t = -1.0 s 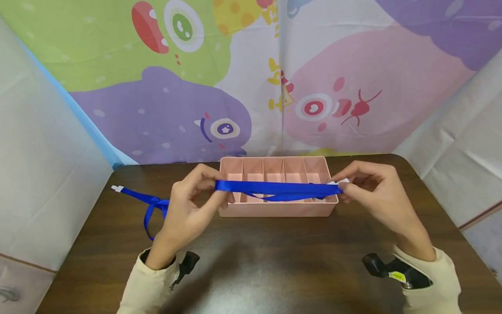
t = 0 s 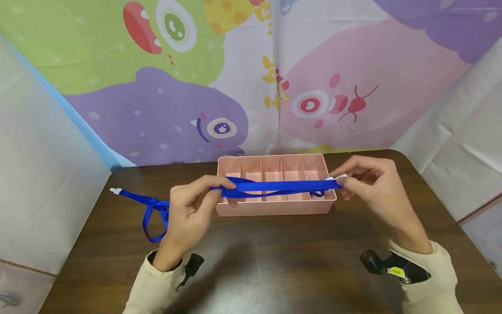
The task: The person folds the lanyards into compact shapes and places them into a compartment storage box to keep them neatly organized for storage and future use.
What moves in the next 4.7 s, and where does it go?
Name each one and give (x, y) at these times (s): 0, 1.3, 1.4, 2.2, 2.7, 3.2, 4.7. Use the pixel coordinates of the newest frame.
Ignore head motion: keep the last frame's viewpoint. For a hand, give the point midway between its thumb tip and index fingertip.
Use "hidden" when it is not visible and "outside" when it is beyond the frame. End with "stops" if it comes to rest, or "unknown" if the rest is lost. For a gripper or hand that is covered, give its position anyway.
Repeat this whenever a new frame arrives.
blue lanyard with white clip: (278, 186) (281, 190) (281, 190) (286, 191) (291, 196) (294, 207) (273, 204)
left hand: (225, 184) (225, 198) (226, 197) (234, 200) (244, 214) (258, 226) (273, 208)
right hand: (330, 175) (333, 174) (333, 174) (334, 170) (339, 166) (335, 168) (292, 214)

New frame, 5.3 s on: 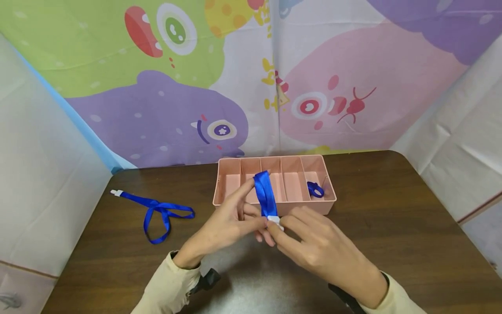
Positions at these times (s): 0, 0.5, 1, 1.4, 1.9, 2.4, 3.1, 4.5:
blue lanyard with white clip: (267, 198) (265, 199) (265, 197) (265, 196) (269, 198) (263, 200) (264, 208) (271, 204)
left hand: (265, 194) (261, 195) (266, 195) (268, 194) (270, 202) (259, 210) (241, 199) (249, 188)
right hand: (267, 224) (267, 227) (261, 234) (268, 205) (265, 209) (263, 210) (267, 219) (278, 206)

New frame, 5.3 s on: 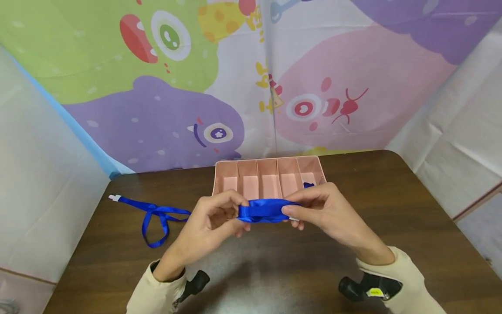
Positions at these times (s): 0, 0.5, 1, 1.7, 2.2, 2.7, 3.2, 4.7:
blue lanyard with white clip: (267, 210) (269, 209) (267, 204) (265, 205) (266, 202) (269, 198) (268, 201) (263, 219)
left hand: (246, 213) (253, 211) (249, 192) (244, 192) (250, 198) (265, 205) (262, 199) (256, 220)
right hand: (280, 206) (281, 206) (279, 206) (276, 208) (269, 203) (269, 198) (263, 203) (262, 215)

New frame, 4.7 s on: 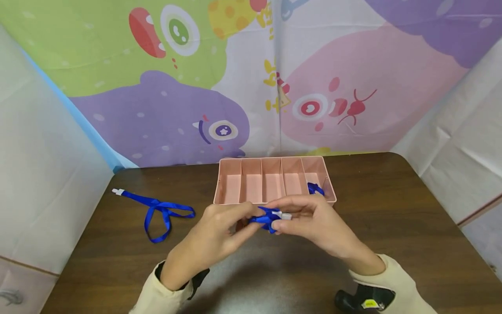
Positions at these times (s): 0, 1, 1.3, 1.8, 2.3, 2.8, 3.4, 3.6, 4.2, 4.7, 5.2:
blue lanyard with white clip: (269, 218) (285, 216) (303, 187) (296, 179) (284, 172) (273, 173) (268, 177) (268, 181) (266, 192) (267, 191) (270, 188)
left hand: (262, 219) (263, 214) (264, 213) (250, 215) (247, 217) stops
right hand: (267, 213) (290, 208) (307, 186) (301, 177) (286, 169) (271, 170) (267, 174) (267, 175) (268, 187) (264, 193) (277, 196)

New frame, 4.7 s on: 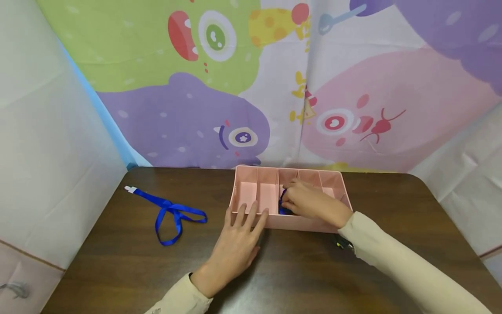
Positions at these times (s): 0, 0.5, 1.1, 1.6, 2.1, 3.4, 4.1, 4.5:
blue lanyard with white clip: (169, 210) (169, 210) (169, 210) (169, 210) (168, 209) (185, 222) (231, 235) (274, 257)
left hand: (260, 226) (261, 226) (261, 221) (215, 199) (196, 212) (202, 213) (235, 233) (262, 276)
right hand: (280, 204) (296, 208) (295, 225) (295, 225) (295, 226) (289, 225) (236, 220) (276, 206)

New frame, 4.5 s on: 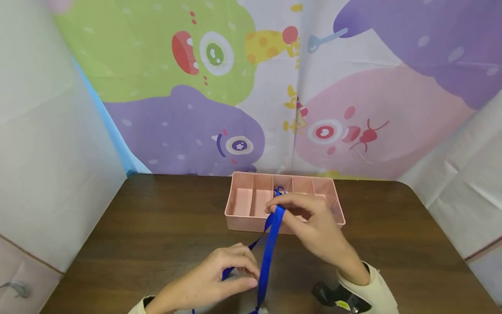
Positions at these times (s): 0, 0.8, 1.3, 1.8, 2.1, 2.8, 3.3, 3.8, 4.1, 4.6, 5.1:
blue lanyard with white clip: (267, 253) (332, 229) (334, 232) (325, 209) (316, 203) (313, 202) (317, 203) (321, 201) (316, 197) (303, 193) (274, 237)
left hand: (256, 273) (299, 236) (287, 219) (242, 210) (229, 220) (197, 204) (205, 215) (211, 219) (214, 223) (216, 197) (238, 208)
right hand: (269, 206) (325, 178) (321, 202) (398, 194) unknown

